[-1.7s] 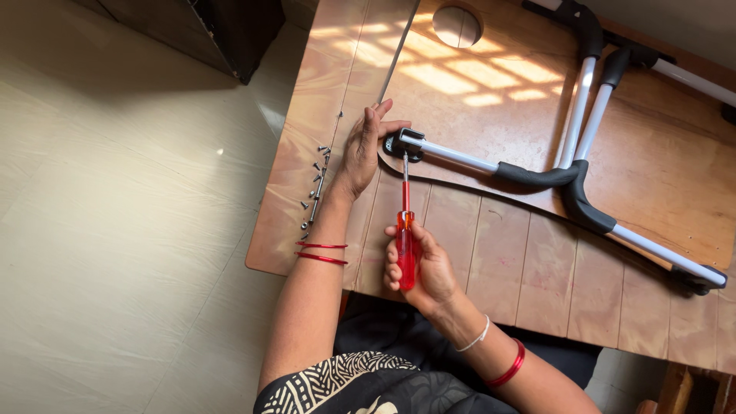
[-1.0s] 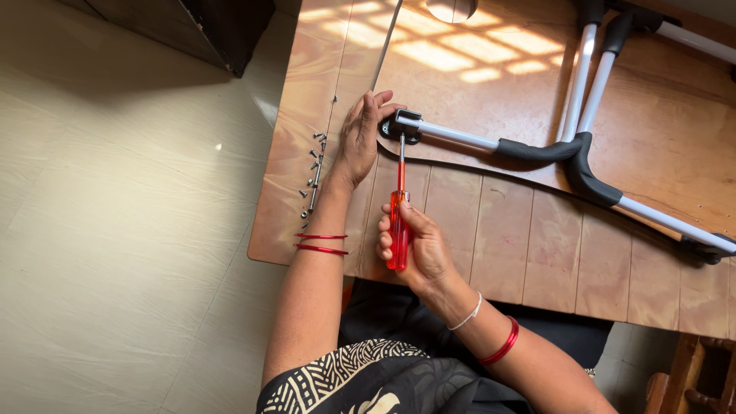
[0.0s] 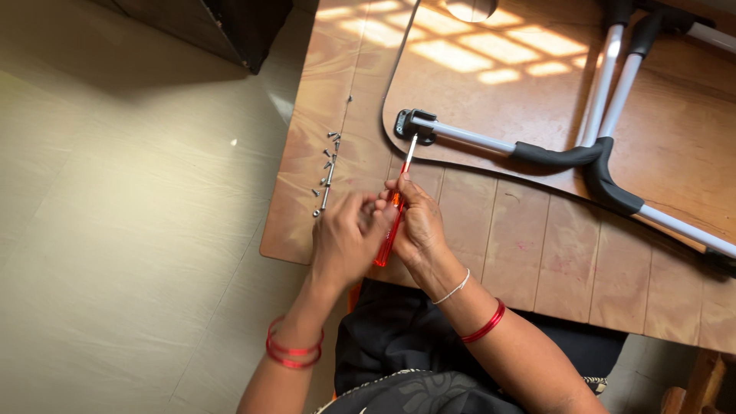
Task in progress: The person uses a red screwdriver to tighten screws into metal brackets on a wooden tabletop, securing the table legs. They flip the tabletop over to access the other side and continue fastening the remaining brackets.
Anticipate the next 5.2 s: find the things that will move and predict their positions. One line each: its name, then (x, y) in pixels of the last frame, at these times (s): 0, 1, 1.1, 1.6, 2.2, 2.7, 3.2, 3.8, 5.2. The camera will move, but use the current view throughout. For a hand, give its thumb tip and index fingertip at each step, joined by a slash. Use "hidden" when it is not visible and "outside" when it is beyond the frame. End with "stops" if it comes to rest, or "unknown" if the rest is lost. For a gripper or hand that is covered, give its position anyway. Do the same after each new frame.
red screwdriver: (397, 200) (394, 191) (378, 194) (389, 195) stops
left hand: (390, 208)/(373, 200) (399, 233)/(374, 209) (381, 234)/(362, 216) (378, 217)/(370, 213) (392, 230)/(378, 222) (389, 226)/(378, 217) (389, 229)/(373, 219) (389, 222)/(376, 217) (392, 225)/(367, 212)
right hand: (407, 174)/(392, 182) (421, 129)/(420, 100) (412, 131)/(411, 100) (423, 136)/(421, 107) (419, 138)/(415, 111) stops

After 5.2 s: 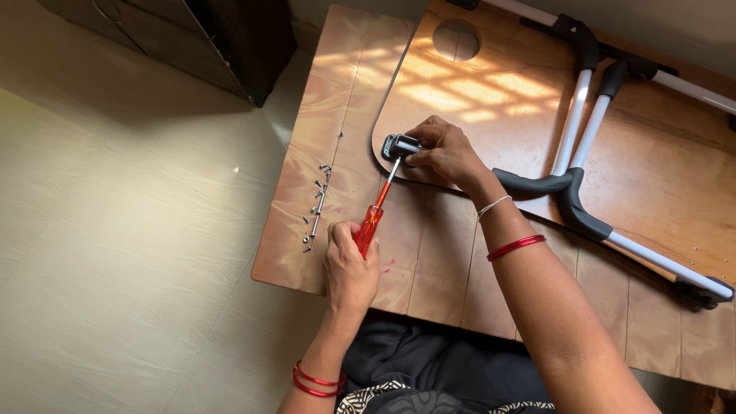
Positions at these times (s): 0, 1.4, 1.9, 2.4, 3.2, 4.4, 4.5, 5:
left hand: (377, 240)/(354, 227) (383, 238)/(358, 223) (380, 238)/(358, 219) (382, 238)/(359, 224) (381, 233)/(366, 221) (382, 231)/(370, 227) (381, 226)/(373, 224) (378, 222)/(373, 217)

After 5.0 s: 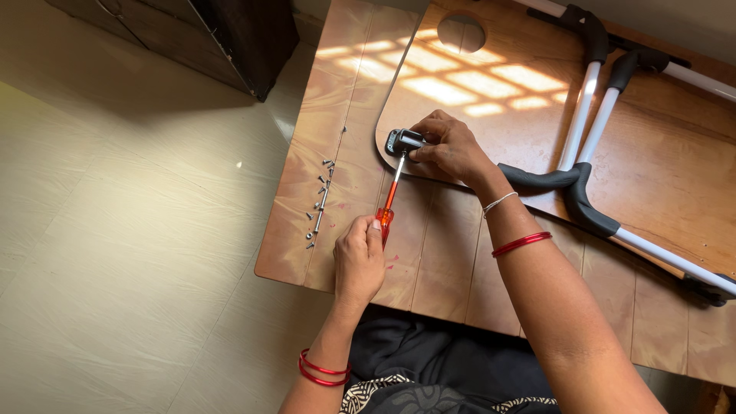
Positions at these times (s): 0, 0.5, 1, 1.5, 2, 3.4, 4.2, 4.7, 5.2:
red screwdriver: (385, 214) (386, 215) (385, 215) (385, 215) (389, 216) (388, 219) (376, 232) (365, 241) (352, 236)
long silver bolt: hidden hidden hidden hidden hidden (402, 155) (395, 162) (378, 177) (359, 177)
left hand: (381, 218)/(376, 213) (385, 225)/(381, 217) (386, 223)/(381, 220) (383, 221)/(381, 217) (388, 223)/(393, 222) (382, 228)/(397, 225) (374, 241)/(386, 236) (363, 251)/(373, 242) (357, 246)/(344, 228)
right hand: (414, 157)/(411, 139) (413, 157)/(411, 138) (414, 157)/(410, 138) (414, 156)/(410, 136) (413, 156)/(410, 137) (411, 159)/(409, 137) (414, 158)/(408, 134) (412, 160)/(406, 136) (404, 152)/(408, 122)

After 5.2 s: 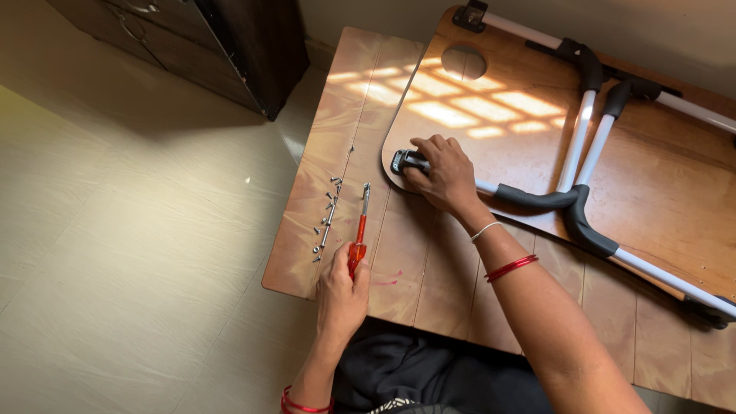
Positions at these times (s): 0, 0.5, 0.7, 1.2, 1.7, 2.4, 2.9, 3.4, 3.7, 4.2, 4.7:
red screwdriver: (358, 250) (357, 246) (362, 247) (355, 253) (349, 259) (359, 239) (379, 228) (385, 230) (368, 228) stops
long silver bolt: (366, 192) (362, 193) (369, 192) (365, 196) (366, 203) (368, 213) stops
left hand: (363, 260)/(350, 242) (363, 259)/(347, 240) (369, 258)/(346, 240) (362, 247)/(352, 235) (353, 256)/(349, 246) (368, 237)/(355, 220) (387, 229)/(379, 216) (389, 223)/(388, 215) (372, 230)/(368, 220) stops
right hand: (408, 169)/(412, 141) (423, 179)/(420, 157) (423, 178)/(419, 156) (419, 179)/(419, 155) (369, 210)/(357, 187) (422, 180)/(424, 171) (425, 136)/(414, 150) (420, 148)/(411, 155) (427, 149)/(417, 139) (420, 145)/(415, 152) (430, 166)/(419, 155)

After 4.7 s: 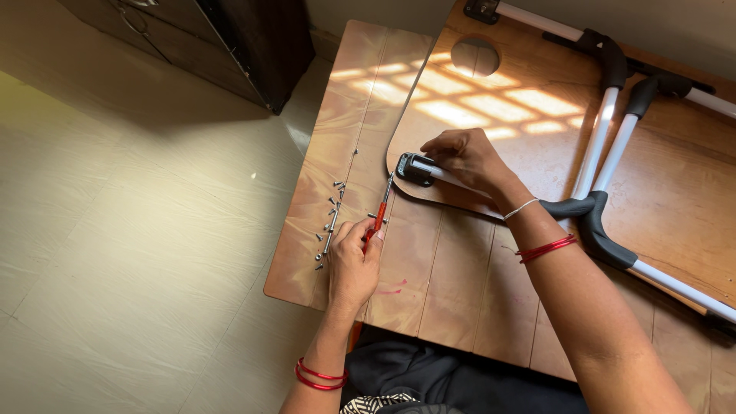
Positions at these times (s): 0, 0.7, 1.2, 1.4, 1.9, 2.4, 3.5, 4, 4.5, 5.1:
red screwdriver: (374, 231) (350, 238) (356, 234) (359, 234) (358, 227) (370, 226) hidden hidden (366, 263) (366, 263)
wooden lap table top with attached leg: (591, 160) (591, 160) (591, 160) (591, 160) (591, 160) (592, 173) (606, 197) (586, 197) (590, 199) (599, 195)
white and black U-shaped leg frame: (615, 153) (615, 153) (615, 153) (615, 153) (615, 153) (615, 153) (620, 169) (613, 170) (611, 167) (647, 169)
small silver nut: (424, 151) (393, 195) (369, 229) stops
left hand: (378, 235)/(372, 221) (357, 238)/(348, 227) (365, 236)/(352, 223) (368, 237)/(357, 225) (370, 230)/(357, 216) (381, 218)/(369, 201) (398, 175)/(385, 197) (392, 177)/(386, 201) (383, 164)/(389, 168) (360, 161)/(348, 138)
right hand: (436, 162)/(426, 151) (379, 223)/(383, 221) (410, 218)/(415, 217) (443, 203)/(448, 199) (437, 211)/(455, 173) (432, 215)/(466, 191) (461, 290)/(498, 253) (449, 310)/(465, 244) (504, 257)/(490, 230) (497, 240)/(460, 203)

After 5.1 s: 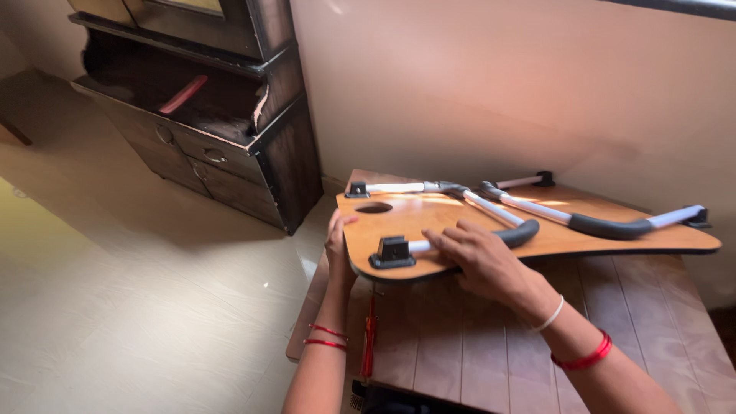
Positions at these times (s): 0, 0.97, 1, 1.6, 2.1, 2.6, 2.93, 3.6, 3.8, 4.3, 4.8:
wooden lap table top with attached leg: (506, 221) (425, 205) (419, 203) (374, 201) (419, 215) (437, 225) (447, 228) (442, 222) (432, 210) (430, 195) (423, 190)
white and black U-shaped leg frame: (536, 208) (479, 183) (473, 181) hidden hidden hidden hidden hidden hidden hidden hidden
left hand: (360, 224)/(351, 211) (315, 195)/(326, 189) (309, 193)/(319, 187) (336, 200)/(344, 196) (422, 265)/(414, 259) (494, 302)/(477, 284) (417, 278)/(429, 264) (430, 261)/(442, 266) (442, 258)/(452, 268) (446, 250)/(455, 265) (449, 262)/(449, 264)
right hand: (454, 262)/(423, 231) (434, 241)/(434, 223) (431, 237)/(432, 221) (465, 212)/(462, 189) (518, 252)/(517, 236) (521, 285)/(510, 273) (542, 295)/(542, 281) (566, 254)/(567, 256) (550, 237)/(555, 232) (541, 242)/(558, 233) (516, 234)/(526, 222)

